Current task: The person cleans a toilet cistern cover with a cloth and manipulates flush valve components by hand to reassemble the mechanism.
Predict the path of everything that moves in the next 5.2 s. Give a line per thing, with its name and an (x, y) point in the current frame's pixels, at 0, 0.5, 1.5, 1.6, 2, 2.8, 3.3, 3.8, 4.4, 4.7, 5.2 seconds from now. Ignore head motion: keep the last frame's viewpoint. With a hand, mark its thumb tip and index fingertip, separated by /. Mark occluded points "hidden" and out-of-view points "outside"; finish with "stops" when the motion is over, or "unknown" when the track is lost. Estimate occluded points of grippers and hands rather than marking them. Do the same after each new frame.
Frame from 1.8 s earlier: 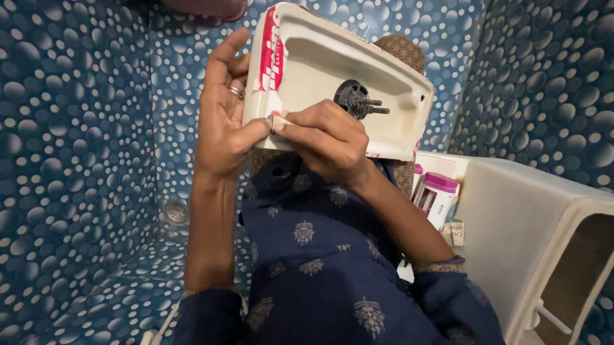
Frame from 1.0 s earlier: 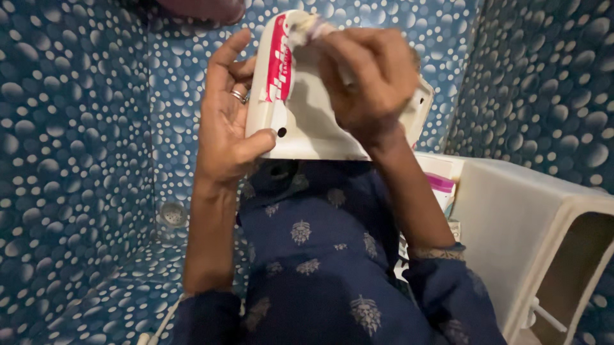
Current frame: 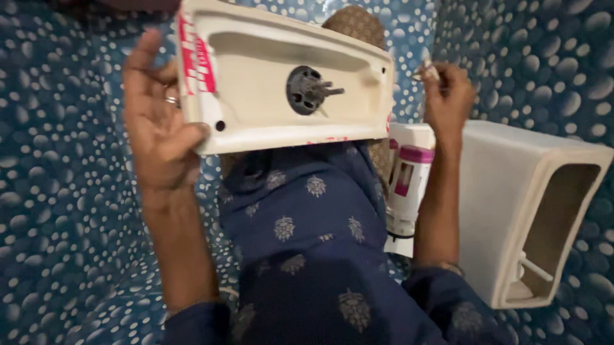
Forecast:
white ceramic cistern cover: (290, 81) (297, 82) (315, 83) (317, 82) (320, 83) (337, 61) (334, 64) (333, 63) (338, 71) stops
small crumpled whitish cloth: (427, 69) (453, 98) (382, 167) (375, 230) (424, 121) (378, 82) stops
left hand: (200, 131)/(155, 42) (197, 123)/(173, 53) (206, 112)/(193, 55) (207, 111)/(192, 51) (211, 97)/(200, 40) (209, 61)/(207, 51) (271, 177)/(271, 175) (214, 240)/(217, 236) (334, 146)/(328, 127) (332, 145)/(329, 131) (358, 160)/(357, 166)
right hand: (429, 73)/(431, 68) (463, 95)/(454, 92) (387, 174)/(376, 168) (370, 209)/(351, 209) (423, 125)/(419, 116) (381, 87)/(386, 78) (380, 89)/(386, 80) (379, 86)/(384, 75) (382, 90)/(388, 82) stops

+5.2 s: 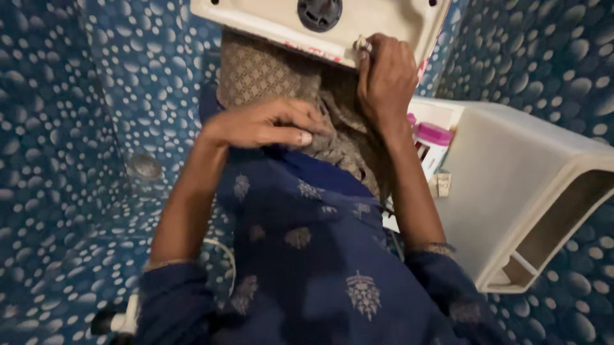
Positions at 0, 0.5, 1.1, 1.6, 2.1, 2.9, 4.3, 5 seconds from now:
white ceramic cistern cover: (319, 19) (316, 15) (310, 15) (309, 19) (313, 18) (313, 13) (307, 7) outside
small crumpled whitish cloth: (363, 44) (358, 50) (355, 46) (355, 42) (357, 41) (357, 39) (362, 32) (356, 27)
left hand: (318, 136)/(321, 140) (329, 157)/(322, 142) (218, 155)/(220, 144) (234, 158)/(232, 147) (234, 150)/(232, 138) (244, 133)/(233, 125) (197, 164)/(198, 160) (245, 192)/(242, 183)
right hand: (366, 56)/(373, 44) (361, 58)/(368, 44) (360, 50)/(368, 41) (358, 50)/(366, 39) (360, 46)/(368, 37) (361, 47)/(367, 36) (367, 33)/(375, 26) (360, 30)/(370, 21)

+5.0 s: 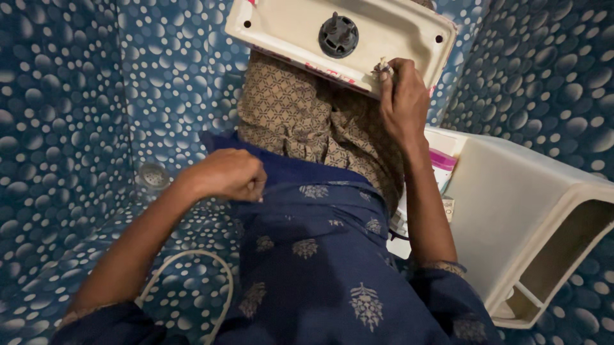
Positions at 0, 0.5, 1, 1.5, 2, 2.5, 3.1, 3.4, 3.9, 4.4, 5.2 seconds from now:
left hand: (256, 199)/(253, 190) (267, 194)/(266, 184) (219, 138)/(223, 130) (254, 106)/(259, 96) (289, 115)/(294, 109) (455, 246)/(455, 243) (304, 109)/(289, 90) (226, 79)/(210, 74) (352, 150)/(351, 127) (385, 179)/(394, 167) outside

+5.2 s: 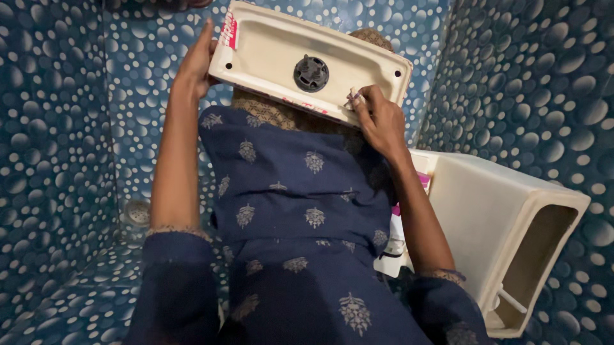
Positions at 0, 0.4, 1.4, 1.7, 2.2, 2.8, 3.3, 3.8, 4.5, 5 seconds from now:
white ceramic cistern cover: (311, 70) (313, 76) (332, 144) (340, 139) (342, 132) (341, 130) (341, 130) (344, 131) (345, 132) (353, 126)
small crumpled whitish cloth: (352, 99) (369, 111) (439, 122) (452, 118) (455, 116) (394, 166) (372, 157) (372, 160) (409, 162) (441, 146)
left hand: (208, 25)/(234, 47) (233, 59)/(232, 48) (245, 159)/(230, 119) (238, 153)/(236, 110) (249, 137)/(244, 101) (263, 119)/(245, 101) (263, 121)/(245, 105) (264, 124)/(247, 108) (266, 126)/(248, 107) (276, 138)/(260, 104)
right hand: (356, 100)/(361, 94) (372, 113)/(373, 108) (447, 126)/(430, 120) (459, 124)/(442, 118) (460, 124)/(447, 117) (405, 165)/(419, 157) (363, 155)/(373, 149) (352, 158)/(372, 150) (412, 157)/(418, 152) (466, 119)/(462, 108)

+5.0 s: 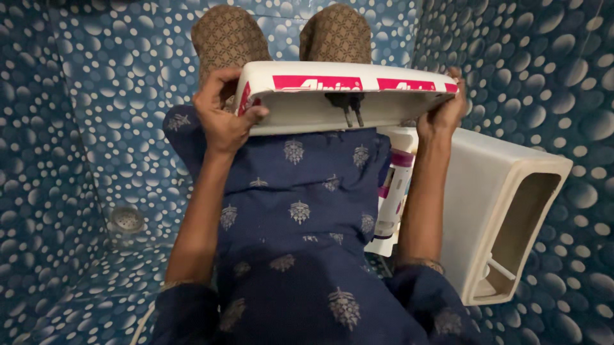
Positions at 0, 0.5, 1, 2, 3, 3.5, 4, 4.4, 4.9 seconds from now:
white ceramic cistern cover: (343, 96) (343, 109) (322, 95) (310, 99) (303, 98) (295, 99) (296, 101) (303, 99) (307, 99)
small crumpled whitish cloth: (435, 109) (464, 91) (467, 74) (455, 90) (412, 104) (328, 91) (331, 88) (410, 81) (419, 85)
left hand: (264, 111)/(243, 78) (192, 75)/(239, 77) (140, 60)/(198, 71) (157, 45)/(177, 71) (293, 119)/(283, 96) (309, 133)/(290, 99) (308, 139)/(286, 110) (238, 94)/(204, 63) (208, 79)/(208, 82)
right hand: (459, 79)/(454, 69) (468, 90)/(465, 79) (477, 74)/(470, 51) (455, 86)/(457, 65) (420, 104)/(413, 86) (316, 105)/(309, 95) (317, 102)/(309, 96) (410, 84)/(406, 63) (423, 84)/(434, 65)

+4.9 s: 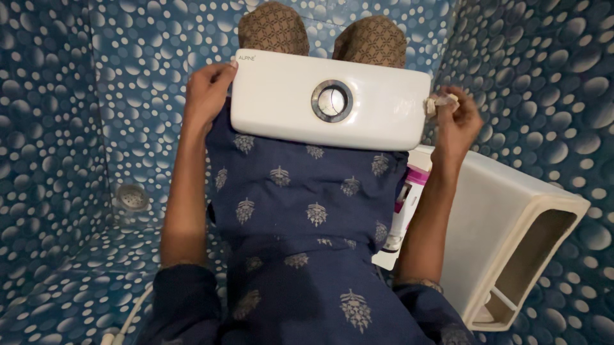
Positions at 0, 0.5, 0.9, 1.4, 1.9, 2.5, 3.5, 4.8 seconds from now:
white ceramic cistern cover: (330, 101) (329, 100) (343, 74) (341, 77) (328, 93) (324, 88) stops
small crumpled whitish cloth: (440, 103) (430, 107) (453, 95) (489, 84) (460, 88) (440, 71) (429, 26) hidden
left hand: (234, 67)/(232, 69) (237, 64)/(241, 83) (235, 27)/(245, 37) (144, 23)/(191, 55) (227, 62)/(215, 24) (187, 45)/(206, 24) (138, 44)/(152, 31) (225, 77)/(221, 73)
right hand: (445, 102)/(458, 86) (431, 108)/(427, 97) (457, 90)/(449, 81) (488, 80)/(490, 61) (468, 80)/(477, 60) (450, 65)/(453, 50) (447, 27)/(445, 13) (316, 126)/(304, 119)

